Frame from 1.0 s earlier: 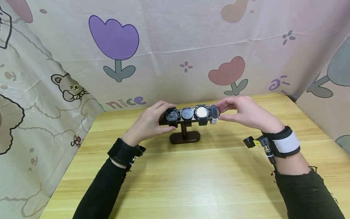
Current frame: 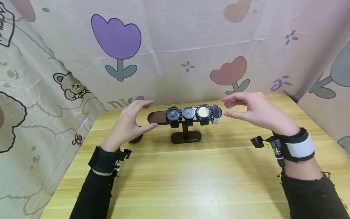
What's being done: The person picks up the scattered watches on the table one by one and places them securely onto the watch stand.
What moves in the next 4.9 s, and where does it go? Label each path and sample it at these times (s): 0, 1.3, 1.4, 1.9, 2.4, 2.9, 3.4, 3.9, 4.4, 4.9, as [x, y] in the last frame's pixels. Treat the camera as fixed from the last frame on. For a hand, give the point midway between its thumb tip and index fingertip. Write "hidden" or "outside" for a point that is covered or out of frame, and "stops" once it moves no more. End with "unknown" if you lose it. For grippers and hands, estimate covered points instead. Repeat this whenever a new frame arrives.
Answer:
left hand: [157, 114] [132, 127] [130, 128] [128, 131] [133, 133] [133, 134] [136, 134] [137, 134] [136, 138] [140, 134]
right hand: [227, 108] [217, 126] [215, 129] [203, 140] [182, 157] [169, 161] [166, 155] [164, 154] stops

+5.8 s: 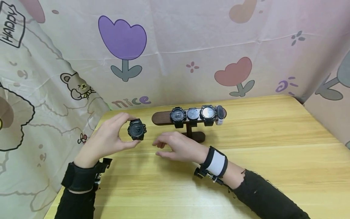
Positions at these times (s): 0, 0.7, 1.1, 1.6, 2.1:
black sports watch with dark round face: [137, 130] [141, 131] [140, 126] [145, 120] [152, 119]
left hand: [138, 133] [144, 133] [142, 129] [148, 122] [156, 120]
right hand: [156, 152] [156, 147] [160, 140] [170, 129] [178, 123]

